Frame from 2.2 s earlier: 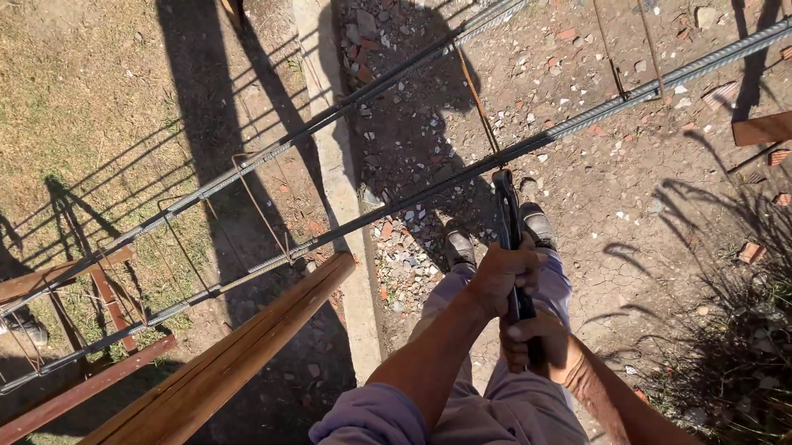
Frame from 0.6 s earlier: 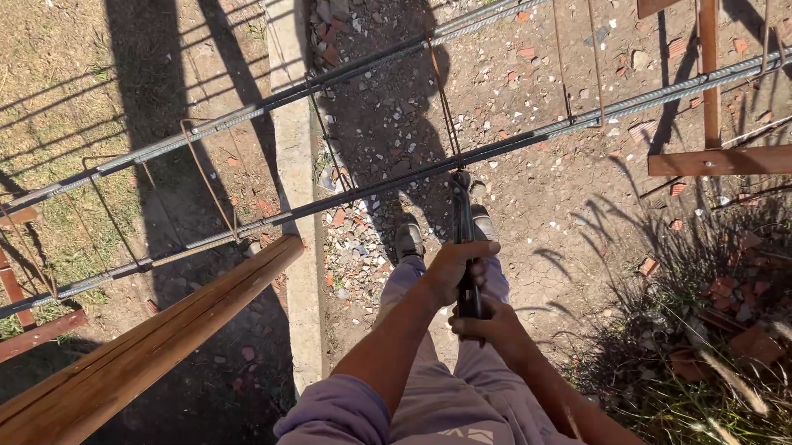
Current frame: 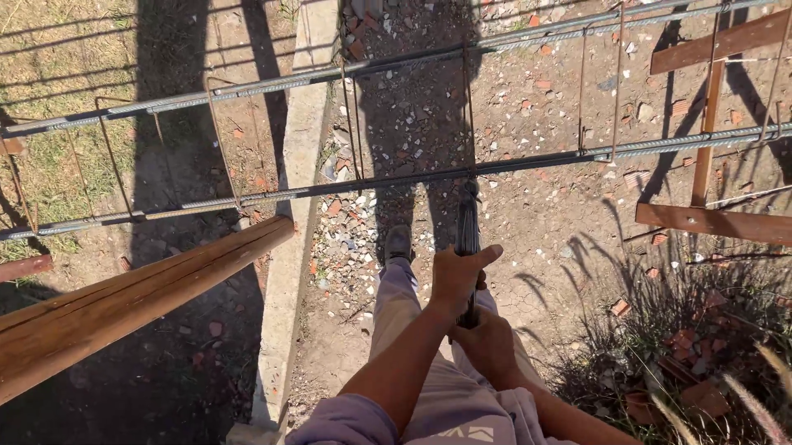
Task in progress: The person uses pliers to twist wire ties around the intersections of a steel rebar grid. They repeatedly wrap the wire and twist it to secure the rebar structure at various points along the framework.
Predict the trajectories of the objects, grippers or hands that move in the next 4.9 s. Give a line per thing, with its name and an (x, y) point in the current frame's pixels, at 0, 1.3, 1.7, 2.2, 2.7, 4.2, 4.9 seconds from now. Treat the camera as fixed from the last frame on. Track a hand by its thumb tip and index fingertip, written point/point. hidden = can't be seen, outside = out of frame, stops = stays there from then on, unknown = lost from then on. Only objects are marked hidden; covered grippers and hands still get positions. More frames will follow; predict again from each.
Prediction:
long steel tying pliers: (468, 250) (490, 290) (547, 314) (426, 314) (440, 297) (421, 297) (401, 226)
folded bundle of tie wire: hidden (398, 336) hidden hidden hidden (241, 331) hidden
left hand: (501, 248)/(479, 261) (422, 277)/(425, 291) (382, 307)/(376, 324) (354, 341)/(341, 340) (358, 340)/(349, 330) (338, 318)/(346, 326) (331, 249)/(343, 237)
right hand: (447, 327)/(462, 336) (502, 364)/(491, 305) (517, 299)/(511, 312) (407, 330)/(423, 336) (432, 316)/(448, 305) (406, 308)/(414, 298) (373, 189)/(376, 199)

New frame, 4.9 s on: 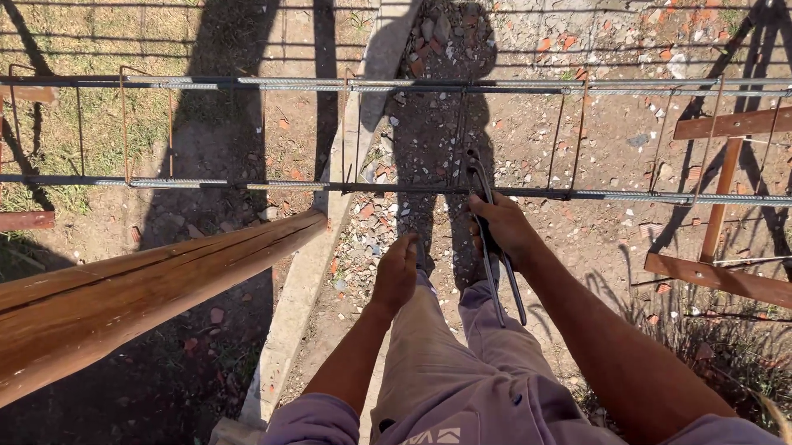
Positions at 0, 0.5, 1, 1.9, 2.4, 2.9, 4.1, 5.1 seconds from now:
long steel tying pliers: (493, 235) (513, 222) (513, 195) (486, 190) (487, 191) (493, 158) (475, 207) (492, 198)
left hand: (410, 248)/(420, 238) (447, 216)/(449, 196) (440, 207)/(442, 193) (452, 199)/(459, 192) (456, 194)/(465, 191) (457, 191)/(463, 182) (454, 201)/(453, 195) (458, 192)/(456, 189)
right hand: (473, 197)/(469, 206) (498, 204)/(499, 204) (489, 175)/(494, 183) (458, 182)/(463, 180) (465, 184)/(467, 175) (482, 137)/(471, 140) (474, 216)/(482, 210) (471, 181)/(468, 178)

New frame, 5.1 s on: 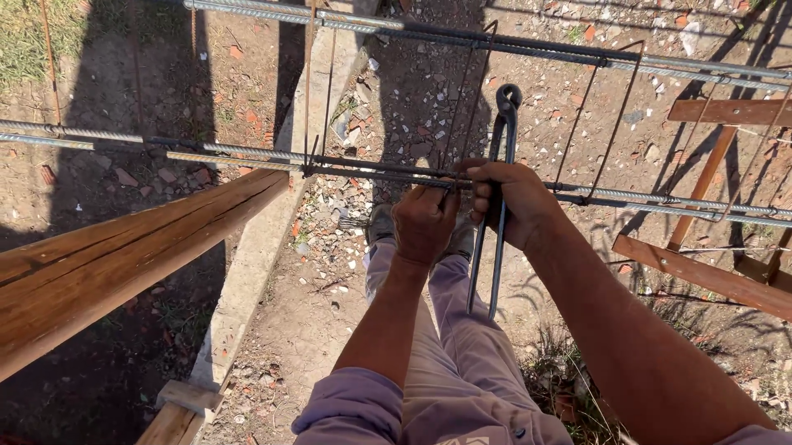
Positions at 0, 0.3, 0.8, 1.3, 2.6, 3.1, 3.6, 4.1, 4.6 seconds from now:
long steel tying pliers: (495, 198) (500, 211) (490, 207) (484, 211) (461, 209) (439, 219) (479, 274) (497, 301) (519, 257)
folded bundle of tie wire: (359, 224) (359, 228) (359, 220) (358, 222) (377, 210) (610, 116) (615, 121) (627, 118) (623, 126)
left hand: (453, 184)/(451, 179) (455, 183)/(451, 182) (452, 185)/(450, 181) (450, 185)/(450, 179) (468, 180)/(473, 190) (526, 170)/(520, 179) (528, 173)/(518, 184) (530, 172)/(506, 179) (527, 172)/(512, 185)
right hand: (472, 173)/(468, 168) (472, 180)/(465, 181) (485, 164)/(466, 168) (466, 169)/(461, 173) (447, 180)/(461, 178) (443, 185)/(452, 196) (480, 224)/(463, 244) (489, 322)/(499, 291) (528, 290)/(518, 245)

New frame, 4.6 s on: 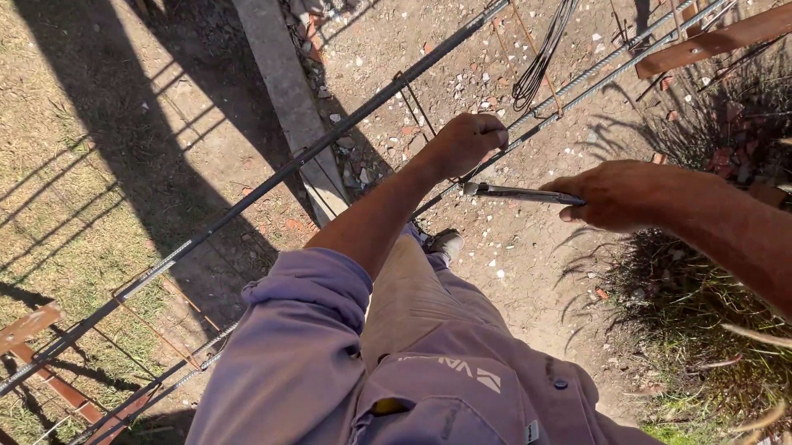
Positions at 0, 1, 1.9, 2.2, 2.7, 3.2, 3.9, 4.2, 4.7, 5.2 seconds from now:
long steel tying pliers: (544, 197) (542, 189) (542, 259) (552, 234) (555, 240) (548, 240) (545, 233) (547, 229) (577, 228) (544, 235)
folded bundle of tie wire: (543, 57) (553, 62) (587, 242) (583, 215) (591, 230) hidden hidden hidden hidden hidden
left hand: (505, 137)/(502, 152) (504, 138)/(504, 154) (540, 224)/(526, 227) (535, 229)/(530, 212) (537, 251)/(547, 224) (549, 268)/(555, 241) (574, 252)/(554, 248) (561, 263)/(586, 244) (583, 253)/(566, 234) (567, 256)/(585, 252)
right hand: (566, 215)/(538, 187) (562, 207)/(571, 199) (526, 296)/(536, 289) (607, 290)/(618, 259) (599, 287)/(611, 274) (554, 282)/(582, 262) (566, 238)/(574, 255) (592, 272)/(582, 264) (605, 260)/(607, 238) (569, 304)/(579, 294)

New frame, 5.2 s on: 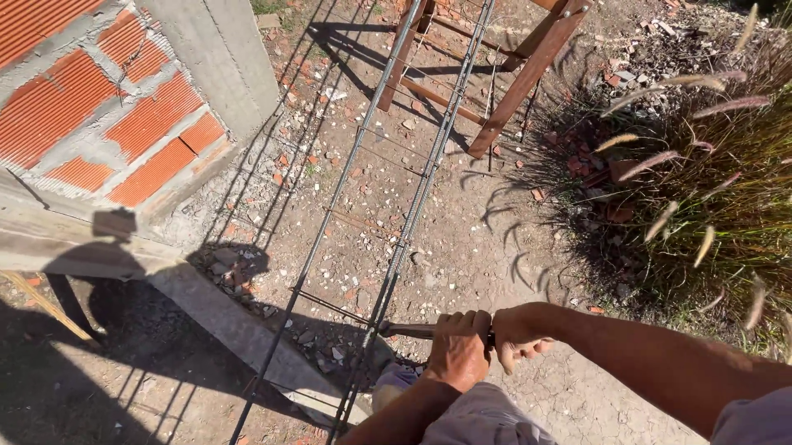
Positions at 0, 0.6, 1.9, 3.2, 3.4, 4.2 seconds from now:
long steel tying pliers: (458, 333) (459, 335) (459, 367) (476, 342) (445, 353) (518, 344)
left hand: (482, 337)/(486, 327) (470, 350)/(475, 333) (467, 373)/(472, 354) (390, 401)/(396, 406) (373, 408)/(386, 413) (430, 379)/(446, 400)
right hand: (514, 370)/(515, 356) (503, 363)/(511, 360) (496, 407)/(493, 404) (490, 354)/(491, 360) (457, 367)/(460, 363) (519, 361)/(530, 360)

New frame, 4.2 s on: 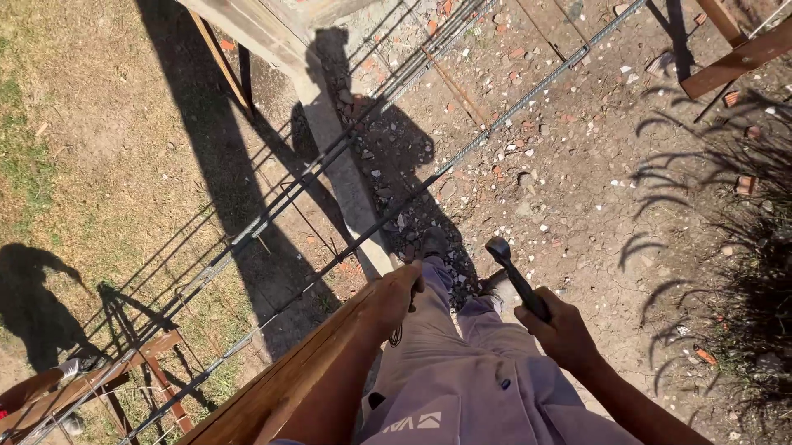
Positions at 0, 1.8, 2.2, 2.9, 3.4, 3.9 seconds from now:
long steel tying pliers: (530, 297) outside outside outside outside outside
left hand: (414, 265)/(417, 291) (701, 181)/(692, 198) (665, 154)/(663, 165) (586, 112)/(579, 105) (597, 142)/(601, 146) (625, 135)/(620, 140)
right hand: (518, 311)/(531, 319) outside/(777, 165) (750, 77)/(735, 91) (741, 49)/(757, 60) outside outside

